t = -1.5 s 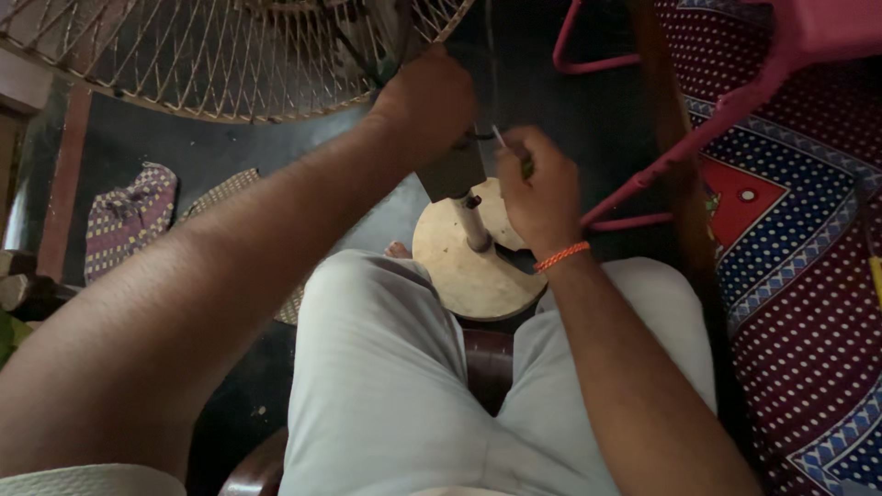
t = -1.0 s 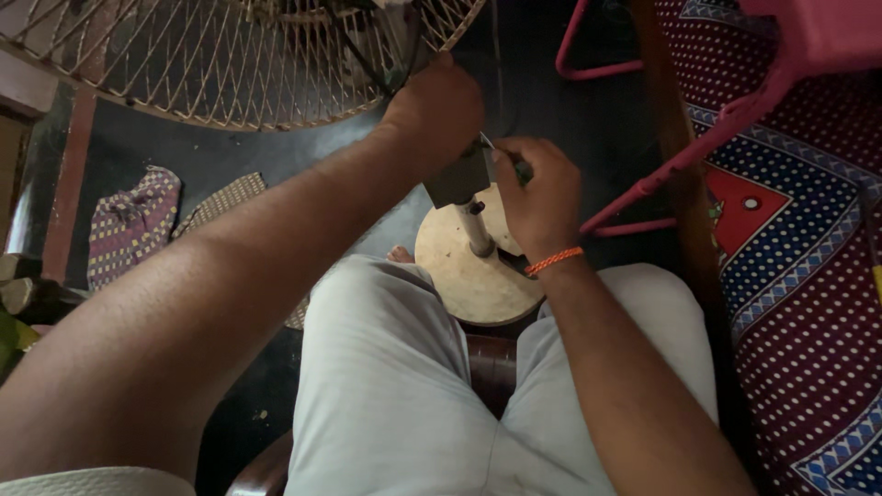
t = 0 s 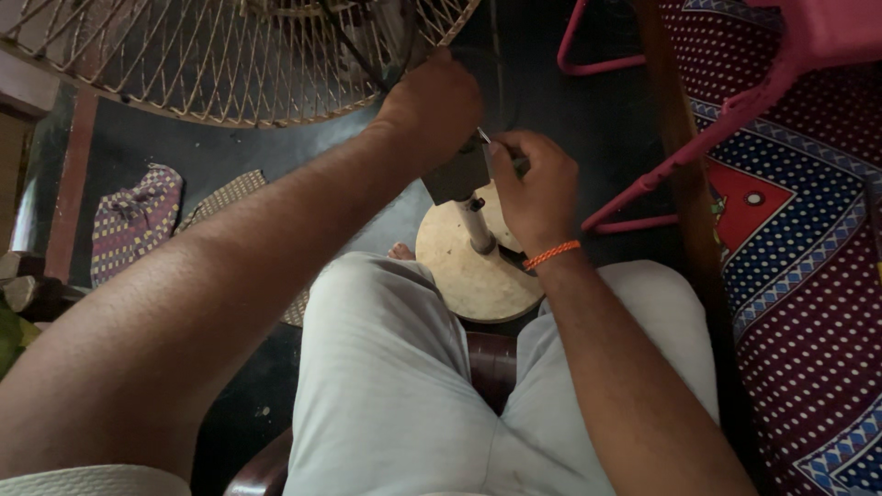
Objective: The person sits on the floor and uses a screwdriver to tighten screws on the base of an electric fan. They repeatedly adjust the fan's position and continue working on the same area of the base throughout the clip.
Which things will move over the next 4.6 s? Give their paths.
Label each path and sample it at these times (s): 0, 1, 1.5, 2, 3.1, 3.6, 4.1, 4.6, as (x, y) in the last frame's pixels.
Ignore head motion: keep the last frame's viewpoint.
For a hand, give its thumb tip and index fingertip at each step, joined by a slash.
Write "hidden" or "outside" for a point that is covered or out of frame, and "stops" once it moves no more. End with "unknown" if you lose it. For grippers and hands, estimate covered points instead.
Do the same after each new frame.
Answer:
small green-handled screwdriver: (504, 153) (502, 157) (500, 156) (500, 153) (503, 150) (524, 152) (514, 154) (515, 153)
right hand: (496, 146)/(494, 142) (494, 156)/(503, 152) (495, 156)/(499, 153) (496, 151)/(501, 154) (493, 146)/(496, 150) (520, 151)/(518, 148) (506, 151)/(509, 144) (508, 151)/(510, 142)

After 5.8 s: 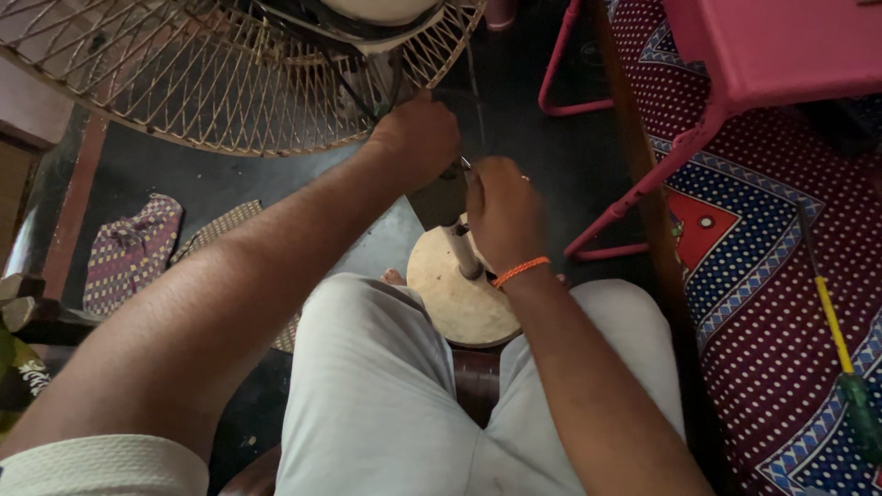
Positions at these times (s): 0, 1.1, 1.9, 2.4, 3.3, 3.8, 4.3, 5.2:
right hand: (476, 180)/(477, 176) (471, 174)/(476, 174) (467, 177)/(476, 181) (470, 174)/(480, 173) (469, 165)/(477, 169) stops

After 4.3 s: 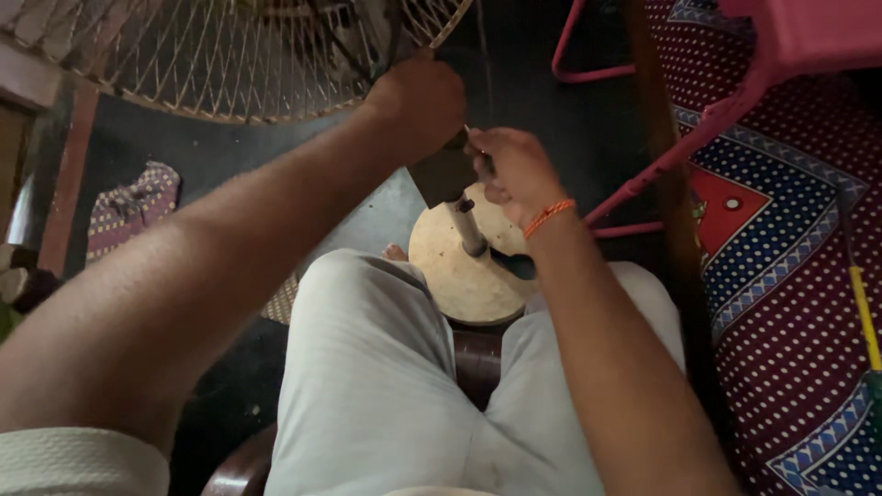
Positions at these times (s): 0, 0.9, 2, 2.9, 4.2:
cream pedestal fan with wire cage: (437, 150) (437, 151) (435, 154) (411, 127) (404, 140)
left hand: (429, 124)/(424, 119) (434, 122)/(426, 118) (431, 118)/(423, 104) (476, 162)/(492, 149) (465, 150)/(490, 133)
right hand: (474, 133)/(474, 148) (475, 140)/(487, 143) (480, 141)/(482, 151) (471, 141)/(473, 130) (460, 147)/(459, 134)

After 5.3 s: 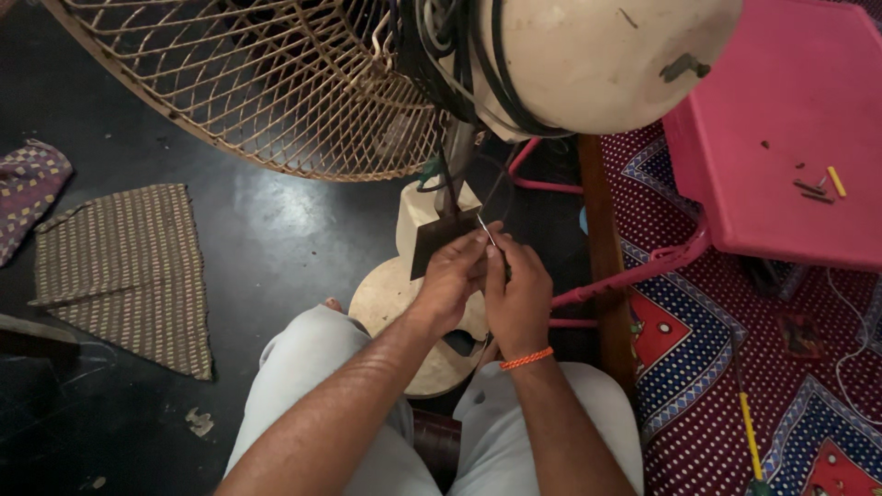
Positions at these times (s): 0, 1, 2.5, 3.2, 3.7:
small green-handled screwdriver: (493, 245) (489, 241) (519, 243) outside hidden
left hand: (480, 238)/(498, 228) (471, 234)/(485, 235) (452, 221)/(437, 185) (452, 224)/(437, 182) (447, 229)/(424, 180)
right hand: (492, 248)/(491, 230) (492, 247)/(495, 244) (514, 243)/(518, 229) (870, 217)/(878, 209) (862, 215)/(845, 197)

